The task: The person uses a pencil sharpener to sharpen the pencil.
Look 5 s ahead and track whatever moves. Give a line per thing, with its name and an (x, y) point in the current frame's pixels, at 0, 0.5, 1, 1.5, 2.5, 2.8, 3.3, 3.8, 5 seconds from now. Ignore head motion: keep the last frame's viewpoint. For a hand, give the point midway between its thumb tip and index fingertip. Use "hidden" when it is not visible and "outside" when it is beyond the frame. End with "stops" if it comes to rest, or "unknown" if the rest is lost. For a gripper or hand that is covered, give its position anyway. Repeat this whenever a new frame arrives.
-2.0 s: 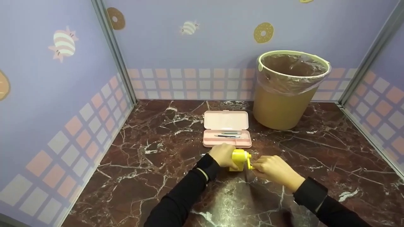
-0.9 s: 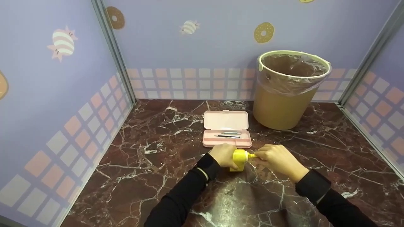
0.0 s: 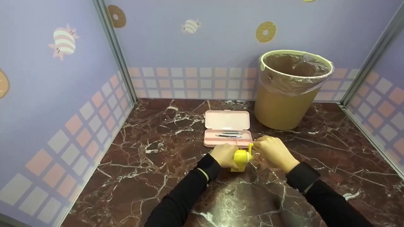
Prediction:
right hand: (253, 146) (250, 148) (250, 150) (251, 155) (249, 167) (250, 169) (252, 170) (253, 167) (253, 154)

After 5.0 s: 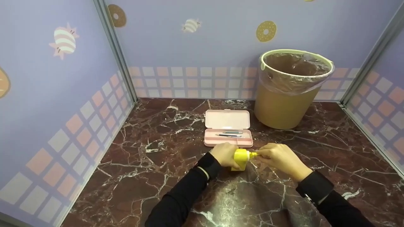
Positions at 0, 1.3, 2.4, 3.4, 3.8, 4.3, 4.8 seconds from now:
right hand: (253, 154) (252, 144) (251, 148) (252, 159) (250, 164) (250, 166) (251, 170)

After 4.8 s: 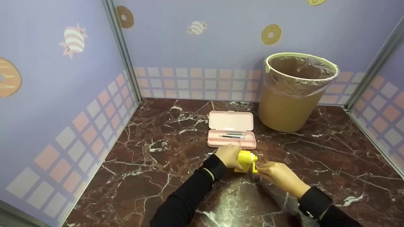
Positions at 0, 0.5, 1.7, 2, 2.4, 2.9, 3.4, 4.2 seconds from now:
right hand: (254, 171) (257, 166) (258, 148) (255, 145) (254, 146) (254, 149) (254, 152) (255, 162)

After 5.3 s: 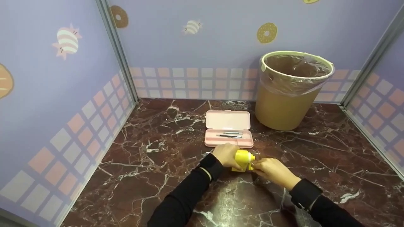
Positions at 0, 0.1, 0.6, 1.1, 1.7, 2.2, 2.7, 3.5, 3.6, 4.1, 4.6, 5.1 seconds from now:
right hand: (252, 168) (252, 169) (252, 171) (252, 170) (256, 170) (256, 171) (255, 167) (256, 153) (257, 151) (255, 145) (255, 152) (255, 155)

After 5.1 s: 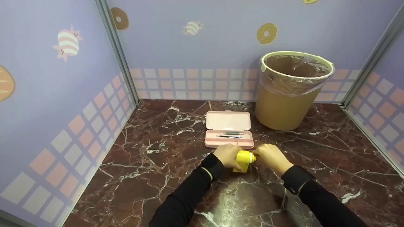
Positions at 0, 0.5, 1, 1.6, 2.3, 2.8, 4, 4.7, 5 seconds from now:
right hand: (256, 155) (254, 163) (253, 169) (255, 172) (257, 169) (257, 162) (257, 146) (256, 147) (255, 148)

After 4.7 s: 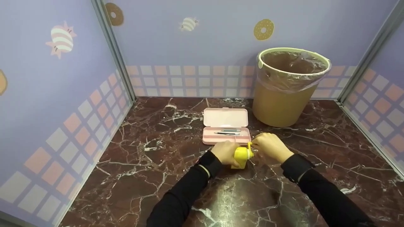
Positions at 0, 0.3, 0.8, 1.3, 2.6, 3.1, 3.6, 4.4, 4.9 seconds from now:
right hand: (253, 143) (252, 145) (252, 149) (252, 157) (252, 168) (254, 162) (254, 158) (255, 149) (255, 144)

